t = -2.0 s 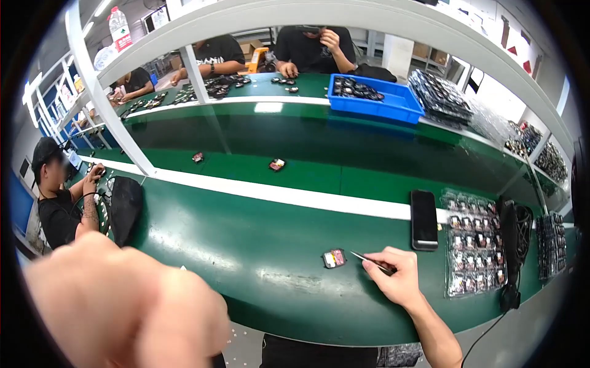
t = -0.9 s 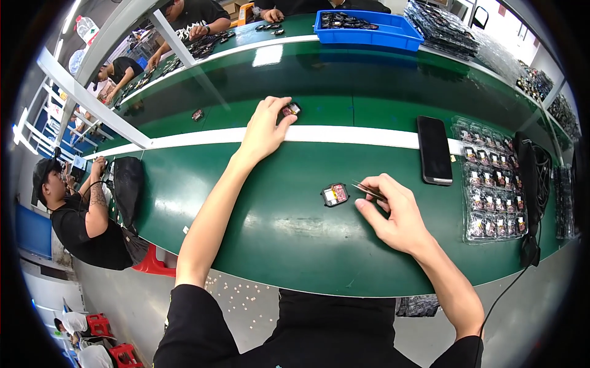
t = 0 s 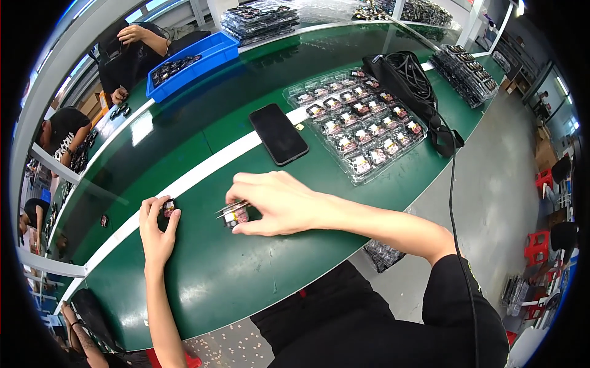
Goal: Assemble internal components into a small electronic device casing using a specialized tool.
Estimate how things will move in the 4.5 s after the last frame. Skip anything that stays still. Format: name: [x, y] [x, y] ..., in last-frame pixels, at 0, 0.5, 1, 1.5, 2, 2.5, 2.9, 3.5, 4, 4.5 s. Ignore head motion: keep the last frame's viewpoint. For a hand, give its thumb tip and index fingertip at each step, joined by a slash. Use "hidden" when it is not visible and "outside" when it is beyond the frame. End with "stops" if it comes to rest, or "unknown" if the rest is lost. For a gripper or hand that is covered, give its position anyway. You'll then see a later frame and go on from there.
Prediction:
metal tweezers: [232, 209] [355, 65] [326, 59] [228, 202] [239, 214] [237, 216] stops
small black device casing with red circuit board: [235, 216] [355, 69] [333, 80] hidden hidden hidden hidden hidden hidden hidden
small black device casing with red circuit board: [168, 208] [164, 213] [161, 223] [178, 229] [190, 231] stops
left hand: [175, 212]/[167, 200] [181, 214]/[168, 201] [186, 226]/[174, 210] [213, 237]/[202, 213] [224, 245]/[214, 220] [222, 245]/[212, 219] stops
right hand: [240, 227]/[239, 202] [339, 76]/[354, 74] [317, 67]/[321, 69] [229, 207]/[224, 203] [238, 217]/[233, 215] [235, 219]/[230, 216] stops

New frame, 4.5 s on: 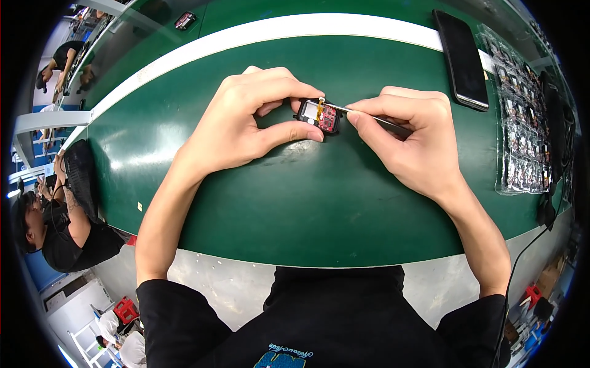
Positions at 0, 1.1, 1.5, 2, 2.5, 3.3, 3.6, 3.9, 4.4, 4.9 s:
metal tweezers: [367, 117] [367, 119] [366, 118] [367, 122] [368, 124] [367, 125] [367, 127] [367, 128] [373, 116] [355, 118]
left hand: [309, 139]/[321, 97] [314, 135]/[319, 96] [302, 143]/[319, 99] [301, 146]/[320, 103] [304, 146]/[322, 106] [309, 149]/[324, 115] [308, 150]/[322, 114] [306, 148]/[323, 113] [309, 154]/[323, 108] [304, 154]/[328, 92]
right hand: [360, 117]/[355, 115] [360, 118]/[350, 103] [358, 121]/[352, 108] [359, 123]/[353, 114] [359, 125]/[353, 117] [361, 127]/[355, 118] [360, 128]/[354, 120] [359, 128]/[354, 120] [365, 121]/[359, 108] [339, 147]/[342, 110]

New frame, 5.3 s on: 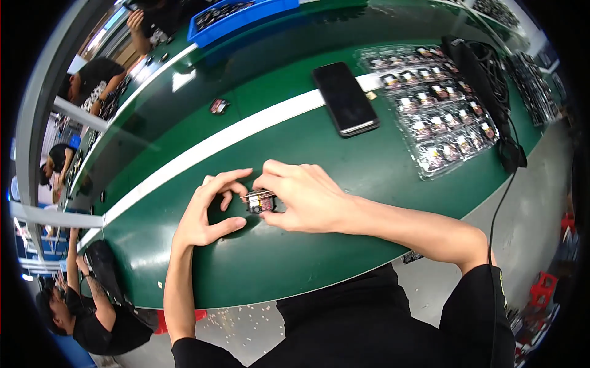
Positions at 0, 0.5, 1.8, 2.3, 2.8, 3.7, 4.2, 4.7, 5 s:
metal tweezers: [262, 195] [351, 92] [304, 172] [295, 165] [303, 191] stops
small black device casing with red circuit board: [261, 201] [336, 97] hidden hidden hidden hidden hidden hidden hidden
small black device casing with red circuit board: [219, 107] [219, 107] [271, 205] [273, 203] [274, 201] [274, 201] [273, 200] [272, 204] [271, 206]
left hand: [243, 227]/[249, 173] [222, 116]/[207, 95] [270, 223]/[267, 187] [269, 221]/[267, 188] [274, 221]/[270, 189] [271, 220]/[269, 187] [271, 220]/[265, 191] [268, 227]/[266, 192] [267, 229]/[266, 193]
right hand: [268, 213]/[265, 191] [340, 116]/[344, 91] [293, 178]/[294, 173] [296, 171]/[289, 165] [300, 192]/[297, 190] [296, 193]/[294, 190] [297, 195]/[288, 187] [294, 195]/[288, 190] [295, 196]/[288, 192]

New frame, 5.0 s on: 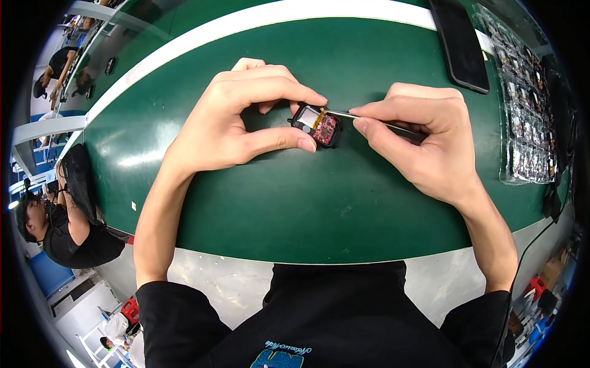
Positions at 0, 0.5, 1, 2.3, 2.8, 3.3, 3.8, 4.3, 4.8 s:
metal tweezers: [374, 121] [373, 123] [373, 123] [374, 128] [373, 129] [385, 106] [372, 114] [352, 115] [492, 102]
small black device casing with red circuit board: [316, 125] [316, 127] [316, 127] [314, 126] [314, 127] [318, 120] [316, 131] [325, 137] [512, 103]
left hand: [302, 157]/[319, 103] [302, 156]/[318, 104] [304, 152]/[319, 109] [306, 152]/[318, 110] [304, 151]/[318, 110] [316, 147]/[327, 102] [316, 148]/[332, 99] [308, 144]/[329, 95] [163, 31]/[146, 20]
right hand: [366, 124]/[357, 114] [366, 125]/[356, 116] [365, 126]/[356, 116] [365, 125]/[354, 115] [366, 127]/[356, 116] [376, 109]/[370, 91] [350, 144]/[354, 102] [335, 151]/[343, 112] [475, 111]/[481, 83]

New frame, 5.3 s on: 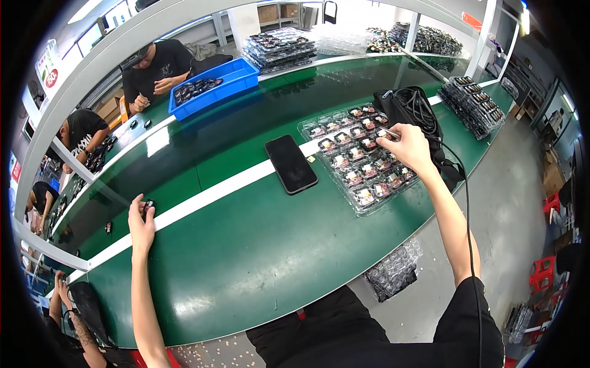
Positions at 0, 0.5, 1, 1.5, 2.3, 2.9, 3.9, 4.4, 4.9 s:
metal tweezers: [391, 133] [274, 188] [248, 224] [254, 238] stops
small black device casing with red circuit board: [147, 207] [202, 225] [197, 237] [214, 244] stops
left hand: [150, 208]/[141, 193] [212, 233]/[209, 214] [216, 258]/[213, 226] [233, 264]/[228, 238] stops
right hand: [378, 141]/[392, 136] [266, 197]/[267, 196] [248, 228]/[243, 225] [252, 241]/[246, 237] [250, 239]/[248, 236] [249, 239]/[244, 237] stops

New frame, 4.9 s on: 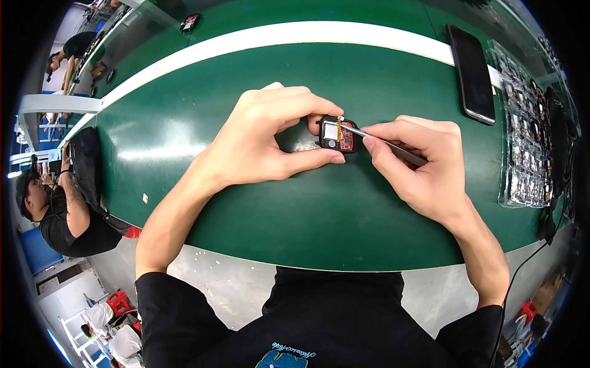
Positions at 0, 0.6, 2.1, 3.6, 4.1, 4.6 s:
left hand: [328, 155]/[344, 111] [324, 163]/[337, 123] [322, 162]/[335, 119] [314, 163]/[335, 127] stops

